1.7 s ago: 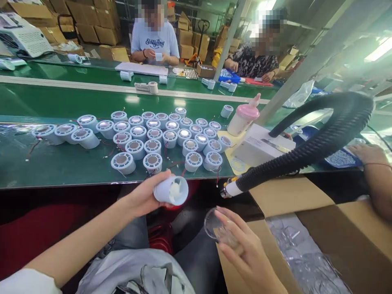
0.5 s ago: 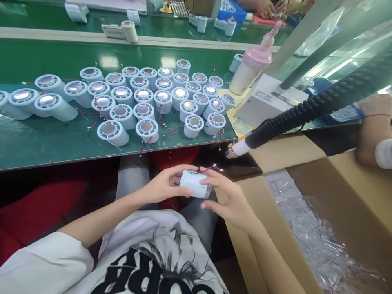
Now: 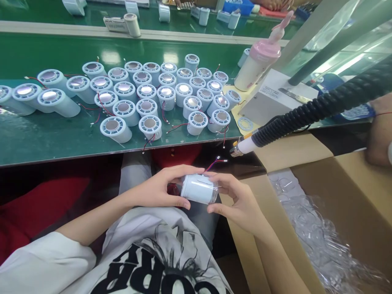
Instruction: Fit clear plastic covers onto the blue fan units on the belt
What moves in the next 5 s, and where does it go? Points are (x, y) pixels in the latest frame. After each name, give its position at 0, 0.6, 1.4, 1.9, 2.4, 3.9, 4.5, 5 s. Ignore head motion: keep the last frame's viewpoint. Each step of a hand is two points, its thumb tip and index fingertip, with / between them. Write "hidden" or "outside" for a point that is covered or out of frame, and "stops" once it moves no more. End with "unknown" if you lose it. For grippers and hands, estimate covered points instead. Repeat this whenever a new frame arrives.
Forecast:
light blue fan unit: (198, 189) (224, 163) (211, 172) (208, 176) (205, 178) (203, 190) (203, 191) (203, 197)
clear plastic cover: (204, 190) (228, 169) (224, 176) (227, 184) (226, 187) (208, 191) (208, 194) (209, 198)
left hand: (191, 208)/(206, 171) (221, 160)/(222, 149) (199, 178)/(211, 165) (193, 180)/(213, 188) (190, 182)/(212, 188) (193, 205)/(210, 171) (189, 209)/(206, 173) (191, 217)/(215, 180)
right hand: (205, 208)/(209, 182) (220, 177)/(230, 167) (222, 185)/(225, 167) (231, 188)/(228, 172) (230, 193)/(228, 175) (203, 208)/(210, 182) (207, 213)/(215, 186) (218, 204)/(215, 188)

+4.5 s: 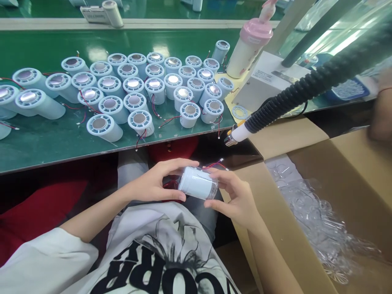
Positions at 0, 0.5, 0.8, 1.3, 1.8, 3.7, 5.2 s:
light blue fan unit: (196, 184) (196, 189) (196, 189) (195, 189) (195, 183) (193, 46) (193, 46)
light blue fan unit: (141, 123) (141, 123) (141, 123) (141, 123) (141, 123) (155, 138) (192, 178)
clear plastic cover: (202, 185) (203, 190) (203, 191) (201, 191) (200, 184) (193, 48) (193, 48)
clear plastic cover: hidden hidden hidden hidden hidden (240, 184) (198, 179)
left hand: (185, 202)/(200, 165) (187, 210)/(208, 172) (186, 210)/(208, 172) (185, 207)/(205, 176) (189, 201)/(200, 166) (158, 133)/(163, 132) (192, 197)/(202, 167)
right hand: (204, 205)/(210, 178) (213, 195)/(210, 179) (213, 181)/(208, 183) (209, 168)/(194, 197) (204, 198)/(205, 179) (244, 187)/(232, 169) (207, 171)/(216, 184)

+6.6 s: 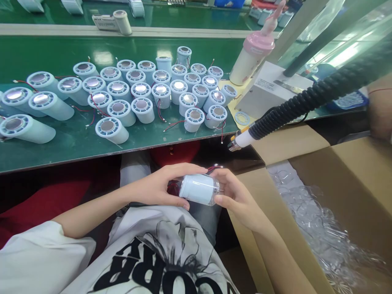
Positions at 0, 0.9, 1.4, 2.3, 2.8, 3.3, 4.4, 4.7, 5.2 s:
light blue fan unit: (197, 189) (197, 192) (197, 185) (189, 124) (180, 51) stops
light blue fan unit: (111, 130) (111, 130) (111, 130) (111, 130) (111, 130) (123, 160) (196, 178) (198, 178) (198, 185)
clear plastic cover: (204, 190) (204, 194) (202, 187) (192, 126) (180, 53) stops
clear plastic cover: hidden hidden hidden hidden hidden (250, 187) (202, 180) (203, 179) (205, 186)
left hand: (189, 212)/(208, 172) (187, 213)/(210, 177) (193, 204)/(205, 167) unknown
right hand: (212, 195)/(210, 179) (211, 172)/(203, 201) (205, 206)/(206, 186) (295, 170)/(292, 169) unknown

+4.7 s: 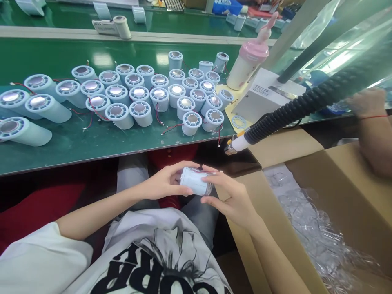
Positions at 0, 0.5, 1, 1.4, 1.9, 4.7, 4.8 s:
light blue fan unit: (195, 181) (195, 189) (196, 191) (196, 191) (195, 187) hidden (175, 49)
light blue fan unit: hidden hidden hidden hidden hidden (165, 22) (164, 96)
clear plastic cover: (200, 183) (201, 189) (202, 191) (202, 192) (201, 188) hidden (175, 52)
left hand: (193, 193)/(200, 166) (190, 209)/(205, 172) (188, 211)/(205, 173) (187, 212)/(207, 175) (189, 205)/(202, 174) outside/(180, 39) (176, 77)/(178, 103)
right hand: (202, 198)/(201, 181) (206, 200)/(207, 180) (210, 184)/(207, 181) (210, 173)/(204, 186) (210, 177)/(201, 190) unknown

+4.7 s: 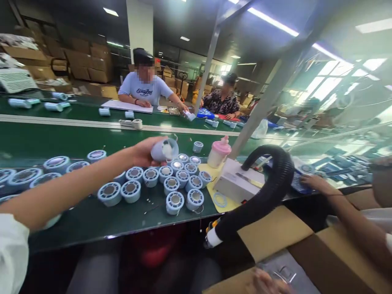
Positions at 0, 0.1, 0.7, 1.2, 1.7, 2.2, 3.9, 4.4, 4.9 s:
light blue fan unit: (164, 150) (156, 198) (166, 279) (172, 280) outside (198, 252) outside stops
light blue fan unit: (131, 191) (131, 191) (131, 191) (131, 191) (131, 191) (131, 191) (133, 194) (140, 257) outside
clear plastic cover: hidden outside (183, 292) (177, 285) outside (204, 261) outside outside (175, 272)
left hand: (171, 137)/(174, 152) (166, 180)/(167, 194) outside/(179, 261) outside/(180, 257) outside/(179, 263) (196, 261)/(199, 234) (143, 200)/(126, 194) (130, 263)/(143, 245) (160, 293)/(163, 291)

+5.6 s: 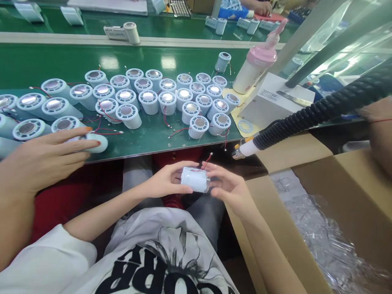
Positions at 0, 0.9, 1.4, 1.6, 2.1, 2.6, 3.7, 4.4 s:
light blue fan unit: (194, 180) (225, 164) (214, 171) (210, 182) (205, 184) (205, 183) (199, 193) (200, 197)
clear plastic cover: (200, 181) (230, 168) (219, 175) (214, 184) (218, 189) (216, 189) (206, 195) (206, 198)
left hand: (193, 193)/(200, 166) (226, 166)/(227, 152) (207, 183)/(214, 159) (199, 196)/(212, 166) (195, 198)/(209, 180) (195, 197)/(198, 198) (190, 215)/(209, 174) (187, 217)/(210, 179)
right hand: (207, 188)/(204, 179) (225, 178)/(234, 169) (214, 188)/(223, 173) (211, 201)/(219, 183) (221, 202)/(227, 181) (220, 200)/(222, 180) (214, 202)/(211, 184) (216, 179)/(207, 194)

